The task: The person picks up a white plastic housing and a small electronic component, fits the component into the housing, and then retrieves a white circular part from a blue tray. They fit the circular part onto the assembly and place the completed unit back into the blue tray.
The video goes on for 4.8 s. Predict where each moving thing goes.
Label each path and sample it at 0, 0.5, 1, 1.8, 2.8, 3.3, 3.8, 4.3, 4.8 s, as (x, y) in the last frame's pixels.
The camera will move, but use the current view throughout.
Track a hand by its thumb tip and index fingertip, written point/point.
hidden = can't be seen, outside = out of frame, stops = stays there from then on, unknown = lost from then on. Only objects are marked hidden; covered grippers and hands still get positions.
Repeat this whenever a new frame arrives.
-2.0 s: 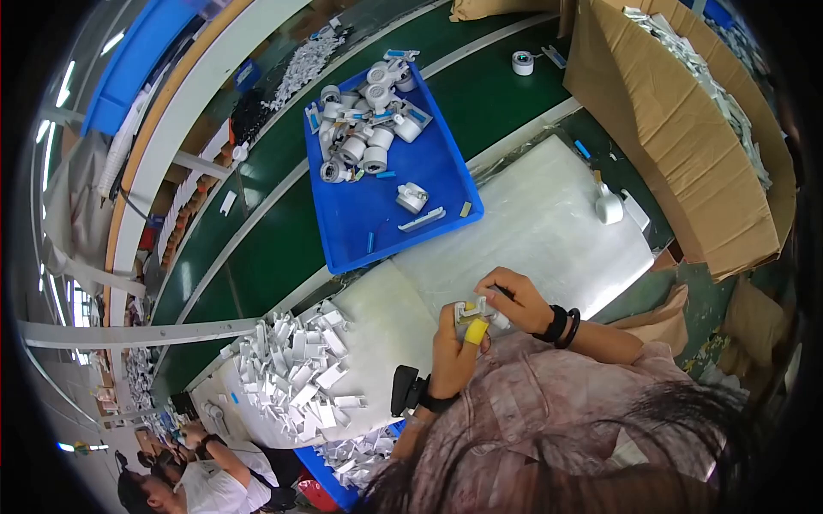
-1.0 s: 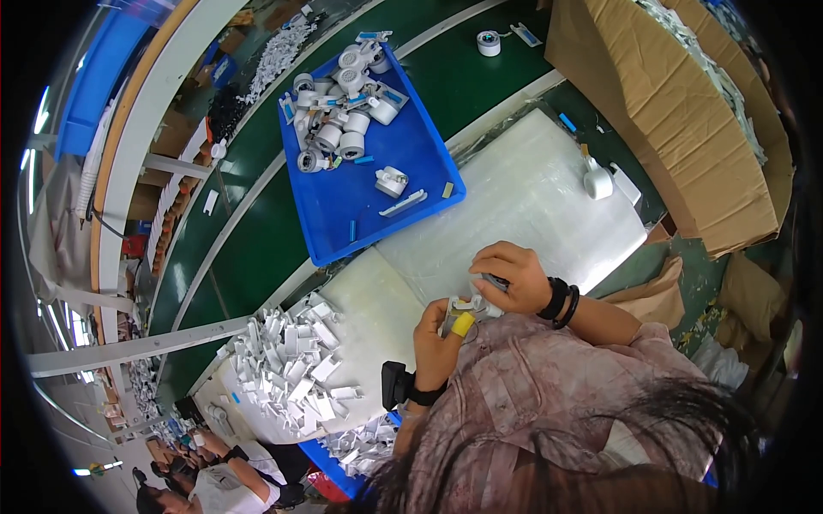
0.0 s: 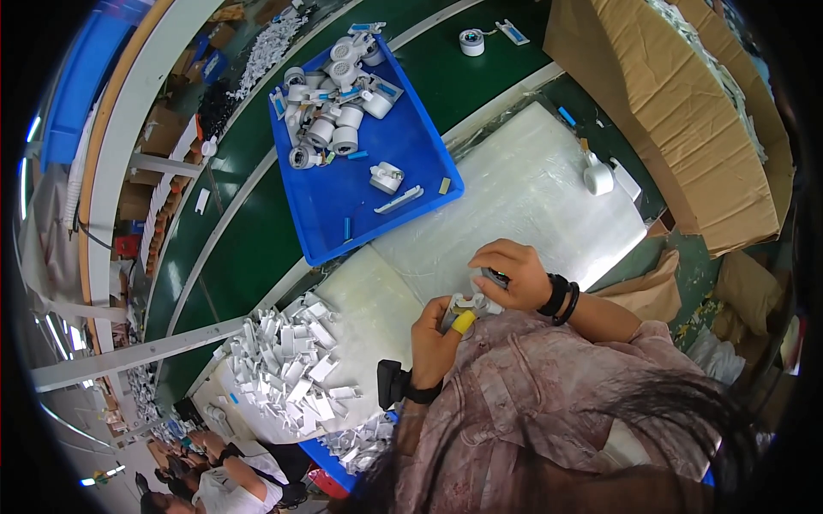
white mini fan assembly with wired handle housing: (477, 297) (476, 292) (478, 293) (479, 295) (309, 290) (278, 245) (268, 249) stops
white mini fan assembly with wired handle housing: (484, 40) (484, 40) (484, 40) (484, 40) (484, 40) (434, 51) (448, 60) (413, 225) (392, 406)
left hand: (469, 316)/(462, 301) (466, 311)/(461, 299) (467, 311)/(461, 300) (469, 314)/(464, 300) (294, 288)/(288, 283) (277, 257)/(267, 259) (307, 278)/(291, 272) (491, 266)/(466, 215) (460, 301)/(453, 275)

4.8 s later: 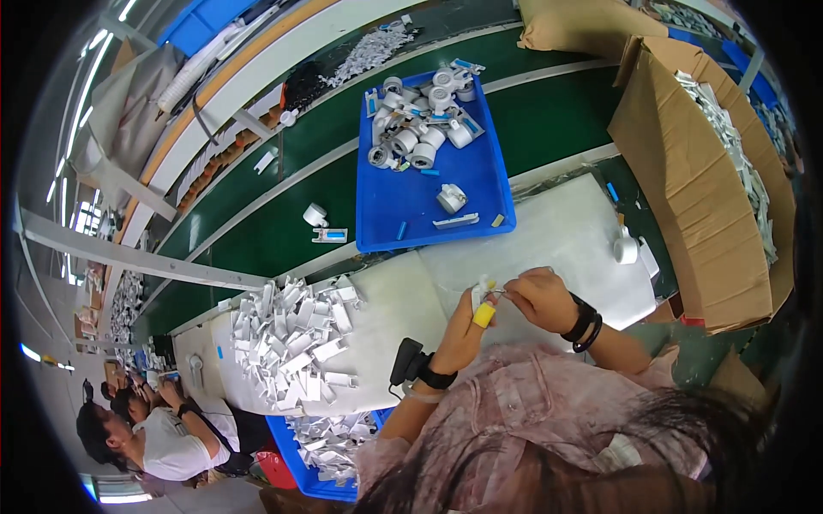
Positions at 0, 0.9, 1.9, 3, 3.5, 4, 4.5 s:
white mini fan assembly with wired handle housing: (495, 297) (490, 304) (497, 304) (506, 299) (506, 307) (508, 310) (502, 306)
left hand: (491, 312)/(491, 289) (486, 320)/(492, 298) (493, 319)/(494, 298) (486, 320)/(485, 306) stops
right hand: (512, 299)/(512, 292) (506, 315)/(506, 310) (507, 316)/(506, 309) (506, 302)/(503, 279) (509, 305)/(512, 289) stops

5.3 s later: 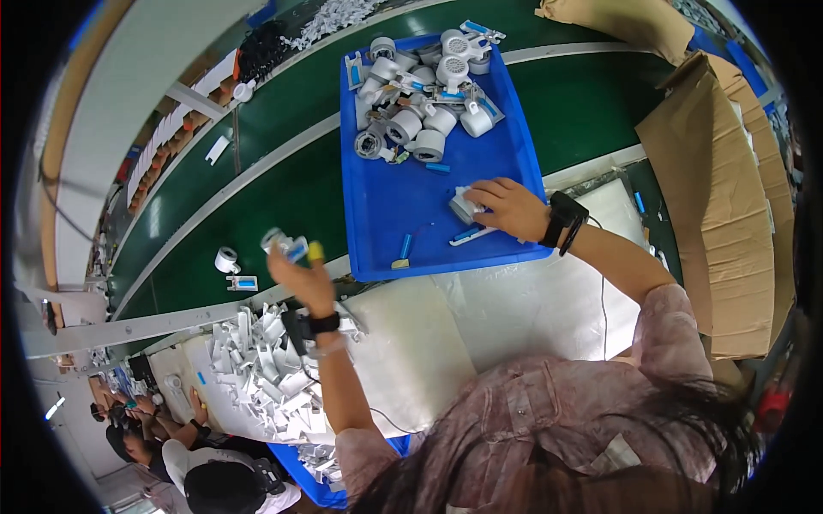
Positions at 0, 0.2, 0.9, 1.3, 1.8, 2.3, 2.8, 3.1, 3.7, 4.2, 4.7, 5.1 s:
white mini fan assembly with wired handle housing: (284, 245) (256, 260) stops
white mini fan assembly with wired handle housing: (467, 211) (453, 207) (502, 243) (556, 371) (552, 369) (556, 384) (557, 387) (559, 387) (561, 386) (557, 382) (559, 379) (562, 387)
left hand: (311, 251)/(288, 242) (461, 247)/(451, 223) (513, 255)/(498, 238) (530, 354)/(526, 310) (520, 349)/(530, 330) (527, 376)/(533, 345) (537, 383)/(536, 353) (538, 385)/(540, 357) (540, 379)/(537, 350) (532, 373)/(530, 351) (540, 375)/(530, 345) (542, 380)/(532, 350)
right hand: (490, 222)/(478, 218) (482, 219)/(472, 214) (508, 239)/(489, 228) (556, 365)/(557, 354) (563, 344)/(570, 339) (556, 372)/(562, 370) (555, 375)/(561, 377) (555, 374)/(561, 376) (557, 375)/(563, 377) (552, 373)/(559, 371) (554, 378)/(560, 378) (559, 384)/(562, 383)

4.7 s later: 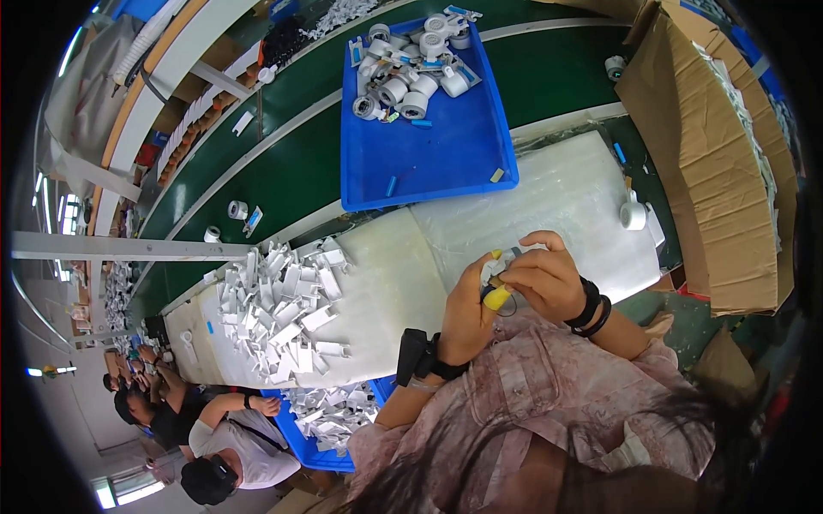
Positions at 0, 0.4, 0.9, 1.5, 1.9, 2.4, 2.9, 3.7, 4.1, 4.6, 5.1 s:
white mini fan assembly with wired handle housing: (502, 269) (501, 272) (505, 271) (507, 275) (506, 275) (506, 276) (499, 275) (506, 272) (501, 277) (484, 271) (457, 283)
left hand: (501, 290)/(491, 259) (500, 292)/(489, 259) (514, 295)/(491, 252) (517, 295)/(494, 252) (510, 292)/(494, 254) (504, 288)/(497, 260) (493, 291)/(489, 269) (490, 288)/(484, 270) (487, 293)/(481, 276) (487, 279)/(479, 266) (462, 290)/(455, 279)
right hand: (508, 284)/(509, 276) (511, 287)/(509, 279) (516, 291)/(514, 284) (519, 292)/(518, 285) (521, 286)/(517, 282) (518, 288)/(517, 284) (506, 287)/(505, 281) (508, 258)/(516, 240) (503, 262)/(508, 250) (501, 245)/(493, 240) unknown

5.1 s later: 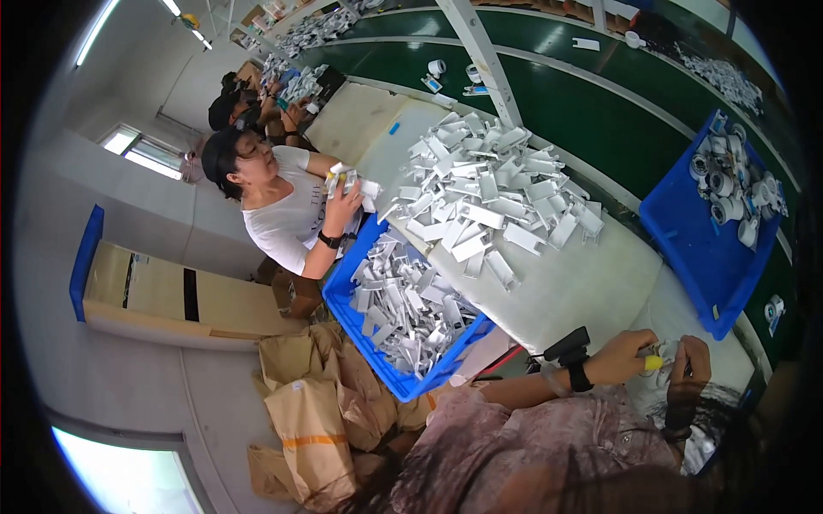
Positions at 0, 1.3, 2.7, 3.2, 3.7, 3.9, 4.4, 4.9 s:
white mini fan assembly with wired handle housing: (665, 356) (737, 339) (724, 186) stops
white mini fan assembly with wired handle housing: (774, 312) (774, 312) (746, 317) (680, 386) (682, 365) (688, 366) (688, 375) (688, 380)
left hand: (653, 360)/(653, 347) (643, 321)/(647, 310) (684, 291)/(700, 261) (665, 392)/(695, 349) (678, 367)/(692, 349) (682, 355)/(689, 354) (673, 377)/(691, 364) (671, 383)/(688, 375)

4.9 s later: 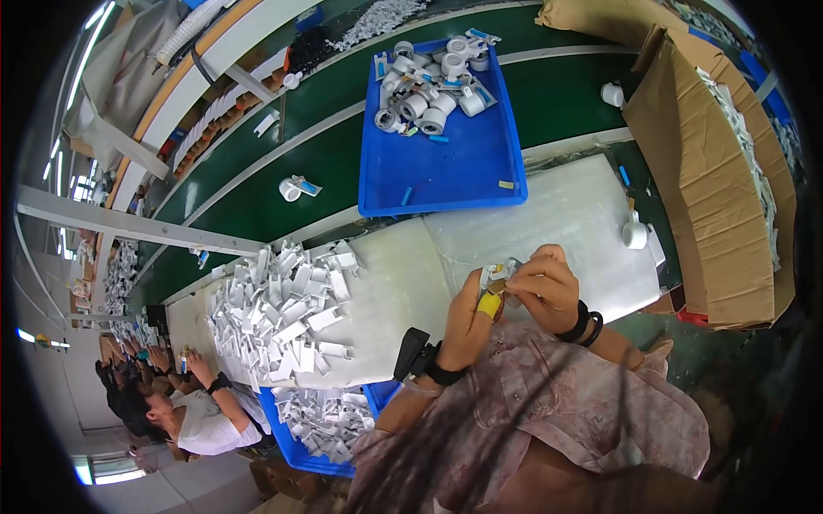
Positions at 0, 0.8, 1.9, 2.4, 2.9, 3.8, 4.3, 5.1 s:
white mini fan assembly with wired handle housing: (499, 280) (497, 281) (509, 284) (510, 287) (509, 286) (508, 283) (509, 281) (314, 197)
white mini fan assembly with wired handle housing: (613, 94) (613, 94) (613, 94) (613, 94) (613, 94) (613, 94) (613, 94) (553, 100)
left hand: (489, 298)/(500, 274) (496, 302)/(495, 273) (498, 296)/(494, 283) (489, 298)/(488, 287) (487, 300)/(486, 288) (487, 298)/(485, 288) (486, 291)/(487, 282) (302, 196)/(305, 200)
right hand: (512, 290)/(513, 284) (509, 291)/(511, 284) (507, 276)/(504, 270) (509, 269)/(511, 267) (507, 271)/(511, 268) unknown

